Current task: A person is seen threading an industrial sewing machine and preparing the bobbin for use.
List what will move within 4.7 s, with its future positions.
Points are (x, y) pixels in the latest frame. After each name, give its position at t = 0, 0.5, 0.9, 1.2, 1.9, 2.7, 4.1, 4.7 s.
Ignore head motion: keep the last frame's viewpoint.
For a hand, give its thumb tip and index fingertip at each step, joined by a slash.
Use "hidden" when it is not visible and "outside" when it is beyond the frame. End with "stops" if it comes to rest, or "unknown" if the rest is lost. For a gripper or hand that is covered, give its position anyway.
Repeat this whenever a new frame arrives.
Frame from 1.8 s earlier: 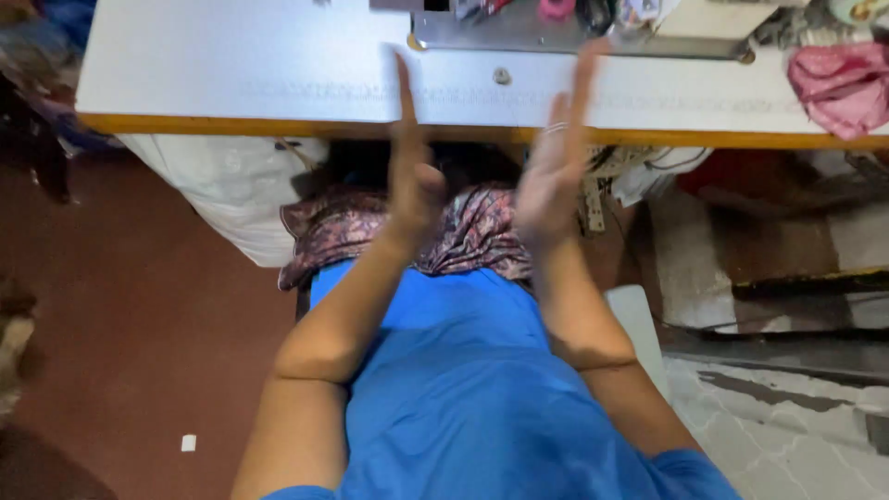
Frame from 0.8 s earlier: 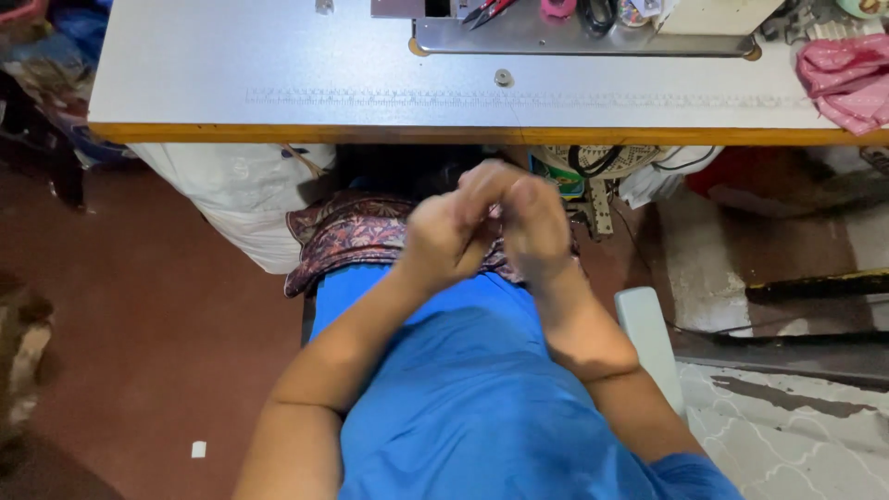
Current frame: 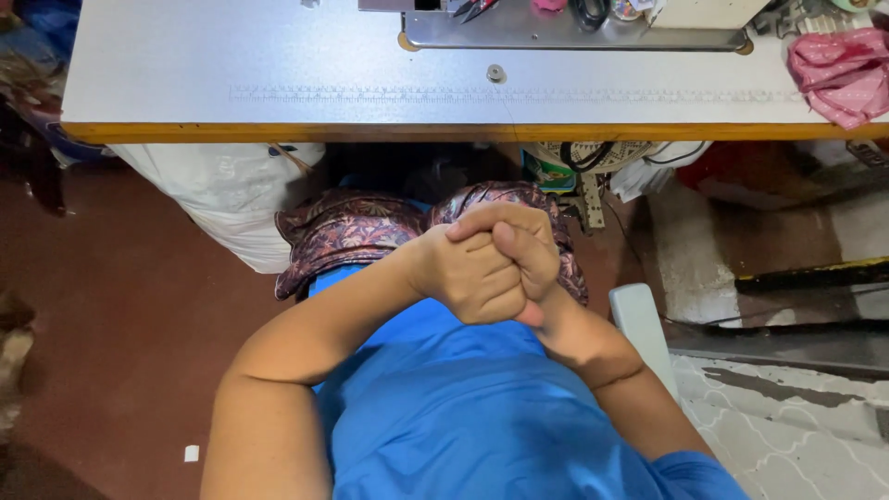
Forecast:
small metal bobbin with dark thread: (496, 74) (496, 74) (500, 68) (499, 65) (488, 240) (478, 259) (462, 248) (442, 244)
left hand: (533, 325)/(499, 293) (494, 73)/(498, 28) (485, 70)/(485, 76) (488, 69)/(497, 70) (485, 253)/(489, 238) (467, 268)/(476, 253) (461, 256)/(463, 242) (449, 253)/(450, 240)
right hand: (481, 303)/(475, 318) (511, 148)/(525, 106) (503, 129)/(520, 107) (504, 113)/(515, 95) (495, 199)/(481, 204) (487, 233)/(473, 232) (476, 265)/(471, 267) (457, 255)/(455, 255)

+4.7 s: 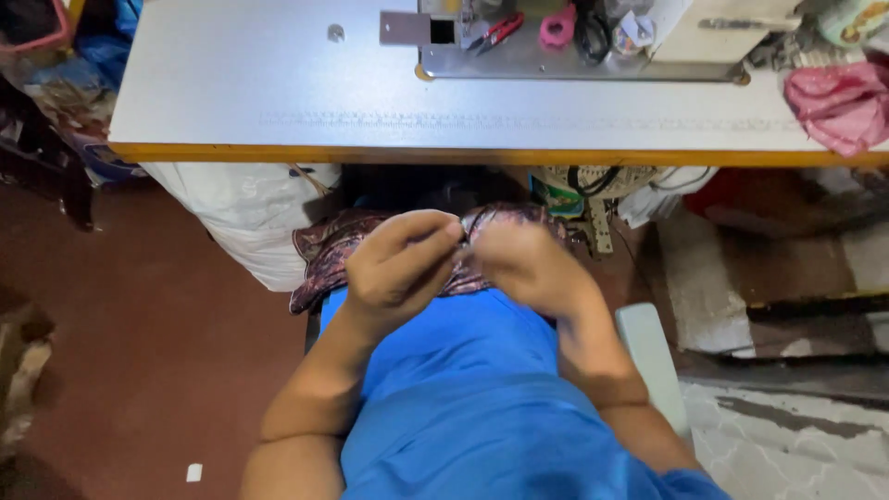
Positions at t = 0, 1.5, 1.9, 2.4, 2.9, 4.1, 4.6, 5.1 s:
small metal bobbin with dark thread: (463, 231) (460, 236) (459, 231) (493, 249) (467, 224) (434, 64) (449, 69) (491, 84)
left hand: (466, 249)/(468, 236) (462, 252)/(466, 239) (464, 247)/(465, 233) (483, 261)/(486, 247) (467, 243)/(466, 229) (438, 79)/(434, 56) (450, 81)/(451, 63) (490, 91)/(492, 75)
right hand: (473, 254)/(471, 254) (486, 272)/(471, 265) (480, 276)/(474, 277) (509, 243)/(490, 239) (476, 223)/(468, 226) (464, 130)/(455, 131) (481, 120)/(474, 131) (499, 80)/(497, 86)

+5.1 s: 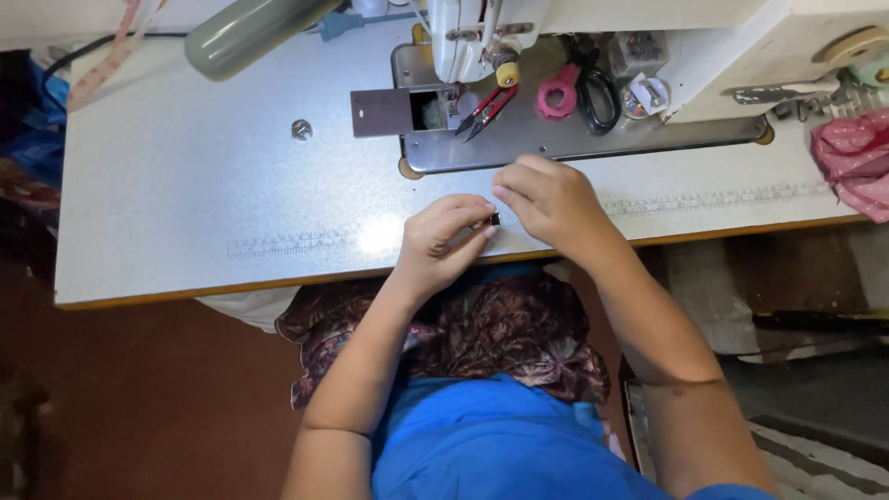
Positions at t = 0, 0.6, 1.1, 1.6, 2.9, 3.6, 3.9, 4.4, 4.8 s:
small metal bobbin with dark thread: (493, 218) (477, 199) (475, 207) (518, 251) (533, 260) (553, 266) (528, 315) (505, 319) (529, 333)
left hand: (492, 224)/(494, 209) (480, 206)/(478, 190) (471, 215)/(466, 193) (510, 256)/(505, 218) (526, 275)/(529, 281) (529, 278)/(528, 281) (500, 281)/(502, 282) (465, 315)/(472, 315) (475, 316)/(483, 319)
right hand: (499, 197)/(497, 201) (500, 238)/(486, 234) (495, 267)/(497, 262) (521, 259)/(518, 242) (537, 264)/(536, 256) (555, 270)/(550, 251) (526, 311)/(519, 301) (501, 322)/(496, 296) (522, 336)/(517, 308)

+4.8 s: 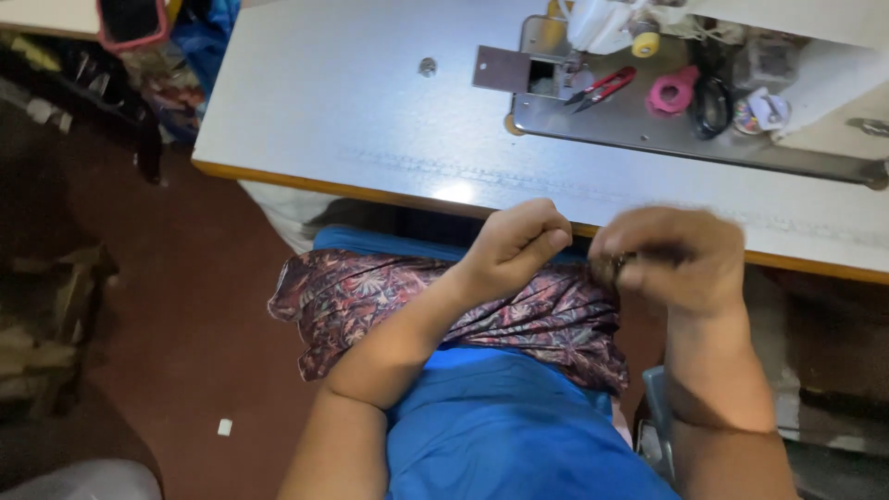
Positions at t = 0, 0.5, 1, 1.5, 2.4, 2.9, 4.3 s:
small metal bobbin with dark thread: (615, 265) (624, 166) (590, 223) (641, 219) (640, 224) (616, 176) (568, 209)
left hand: (568, 235)/(571, 244) (594, 225)/(596, 226) (596, 204)/(595, 209) (613, 209)/(613, 223) (604, 209)/(607, 216) (593, 225)/(592, 232) (562, 172)/(561, 181)
right hand: (609, 265)/(608, 241) (622, 185)/(626, 171) (600, 222)/(600, 209) (635, 219)/(638, 199) (639, 230)/(640, 212) (611, 190)/(613, 178) (564, 207)/(568, 192)

